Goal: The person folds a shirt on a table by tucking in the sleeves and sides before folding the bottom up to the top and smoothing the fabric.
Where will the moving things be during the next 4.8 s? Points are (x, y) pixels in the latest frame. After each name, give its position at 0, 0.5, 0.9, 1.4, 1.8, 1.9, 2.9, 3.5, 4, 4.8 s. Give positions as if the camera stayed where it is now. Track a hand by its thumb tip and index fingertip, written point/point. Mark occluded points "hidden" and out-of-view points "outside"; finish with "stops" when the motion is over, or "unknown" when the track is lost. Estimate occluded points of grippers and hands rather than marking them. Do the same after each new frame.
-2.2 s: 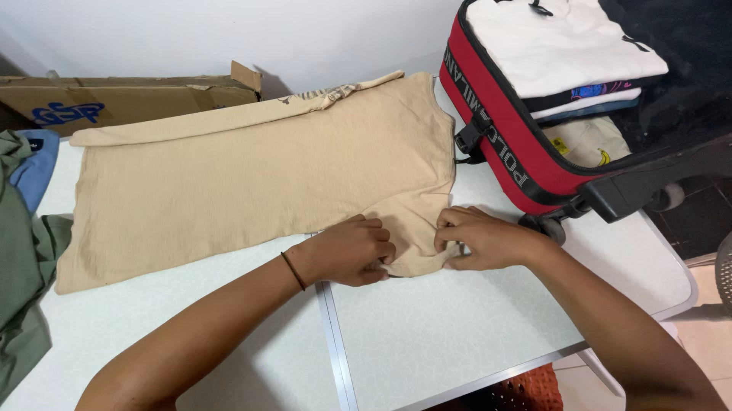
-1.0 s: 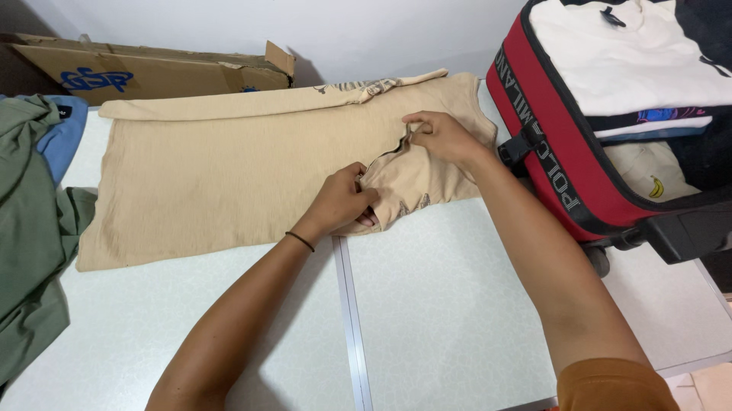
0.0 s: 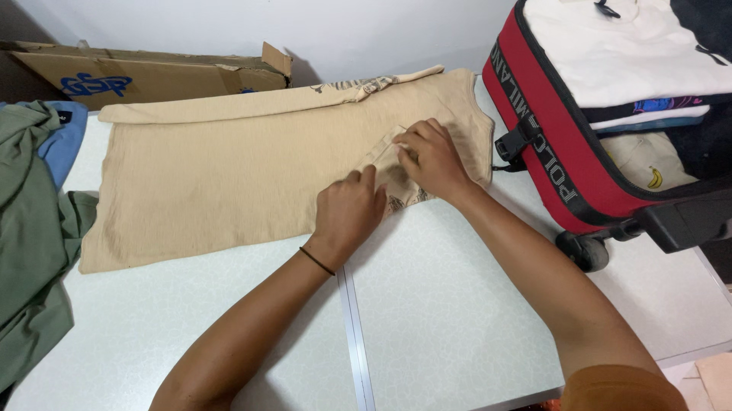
left hand: (381, 190)/(369, 179) (389, 213)/(384, 175) (391, 216)/(385, 177) (371, 200)/(359, 162) (251, 202)/(225, 172) (233, 206)/(201, 177) (115, 212)/(102, 215) (93, 221)/(72, 210) (164, 194)/(141, 188) (269, 184)/(258, 153)
right hand: (400, 151)/(398, 144) (414, 174)/(405, 151) (413, 173)/(409, 148) (409, 188)/(408, 155) (406, 197)/(406, 159) (405, 200)/(405, 161) (268, 228)/(259, 198) (353, 183)/(344, 159) (415, 174)/(414, 153) (373, 176)/(372, 153)

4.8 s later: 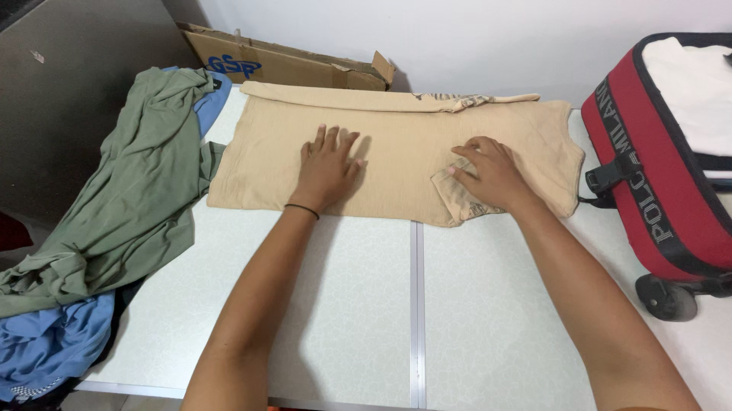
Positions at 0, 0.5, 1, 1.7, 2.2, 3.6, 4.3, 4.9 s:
left hand: (360, 161)/(355, 133) (267, 161)/(248, 143) (315, 163)/(310, 148) (303, 157)/(302, 141) (265, 206)/(258, 197) (226, 143)/(235, 140) (243, 138)/(235, 139) (301, 156)/(295, 146)
right hand: (452, 173)/(455, 152) (436, 175)/(438, 154) (460, 182)/(458, 159) (475, 185)/(467, 164) (501, 218)/(490, 194) (495, 160)/(495, 158) (505, 166)/(528, 169) (438, 167)/(442, 160)

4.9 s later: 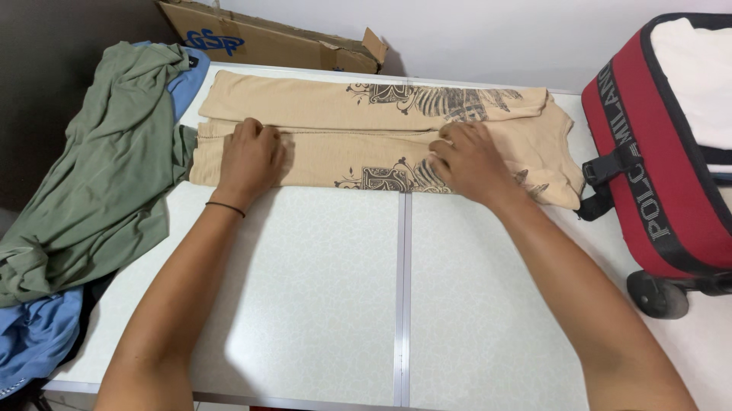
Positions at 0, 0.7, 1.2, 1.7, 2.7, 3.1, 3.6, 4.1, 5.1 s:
beige printed T-shirt: (381, 135) (380, 138) (380, 138) (380, 138) (387, 152) stops
left hand: (282, 146)/(275, 135) (260, 158)/(247, 127) (287, 157)/(274, 119) (312, 156)/(304, 128) (231, 142)/(243, 127) (234, 126)/(236, 120) (247, 132)/(249, 132) (320, 127)/(297, 98) (335, 148)/(322, 121)
right hand: (429, 160)/(433, 151) (446, 187)/(438, 157) (441, 175)/(444, 139) (386, 165)/(393, 134) (478, 144)/(453, 130) (485, 129)/(464, 121) (473, 131)/(465, 125) (446, 127)/(450, 102) (422, 152)/(438, 127)

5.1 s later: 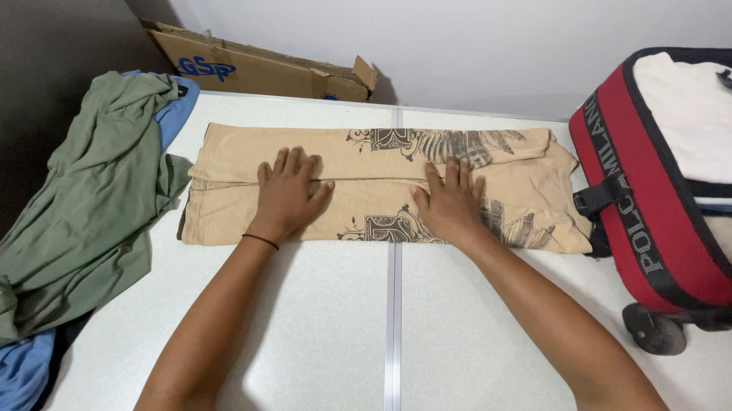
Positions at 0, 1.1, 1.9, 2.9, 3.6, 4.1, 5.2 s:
beige printed T-shirt: (382, 184) (384, 159) (388, 161) (387, 167) (396, 167) (398, 167) (396, 160)
left hand: (328, 184)/(315, 156) (307, 182)/(309, 162) (321, 192)/(327, 173) (301, 200)/(299, 194) (242, 179)/(229, 165) (244, 171)/(230, 168) (265, 176)/(247, 163)
right hand: (414, 187)/(430, 162) (426, 152)/(431, 130) (427, 146)/(433, 123) (406, 152)/(425, 133) (417, 159)/(434, 135) (274, 237)/(287, 195) (284, 245)/(295, 215)

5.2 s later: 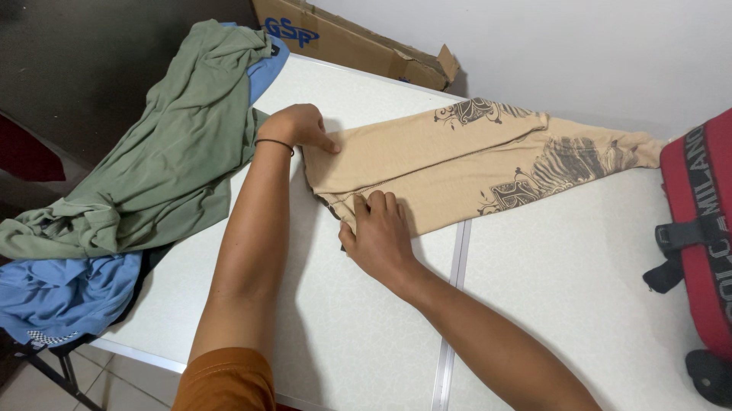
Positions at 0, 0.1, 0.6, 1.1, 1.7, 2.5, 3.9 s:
beige printed T-shirt: (469, 160) (469, 161) (468, 166) (460, 170) (469, 158) (491, 159) (488, 163)
left hand: (333, 154)/(317, 138) (329, 156)/(315, 137) (326, 152)/(316, 140) (306, 134)/(313, 114) (401, 67)/(405, 70) (456, 78)/(457, 87) (436, 128)/(423, 128)
right hand: (345, 227)/(359, 199) (348, 225)/(357, 201) (354, 222)/(352, 201) (350, 221)/(347, 212) (457, 169)/(437, 149) (492, 159)/(487, 147) (495, 153)/(523, 124)

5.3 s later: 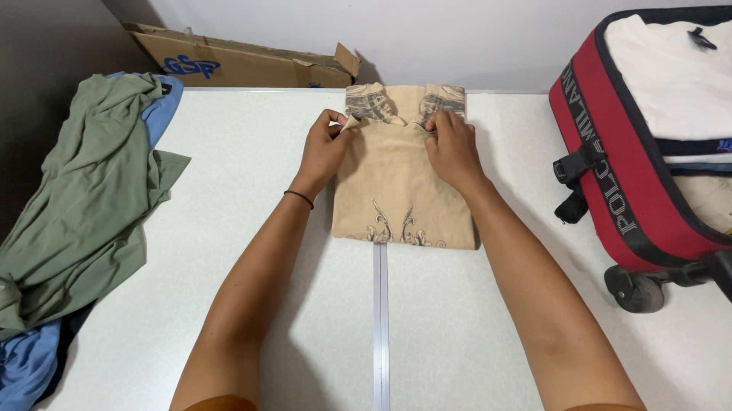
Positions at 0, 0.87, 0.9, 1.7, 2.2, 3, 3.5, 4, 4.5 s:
left hand: (351, 131)/(346, 127) (386, 183)/(377, 154) (386, 182)/(376, 152) (397, 196)/(384, 159) (398, 206)/(379, 159) (391, 196)/(378, 167) (389, 143)/(386, 127) (386, 149)/(383, 130) (398, 159)/(383, 133)
right hand: (430, 139)/(432, 130) (410, 173)/(417, 149) (410, 172)/(417, 148) (409, 175)/(418, 151) (439, 186)/(456, 152) (414, 188)/(424, 161) (408, 148)/(412, 127) (425, 149)/(430, 134) (416, 159)/(423, 141)

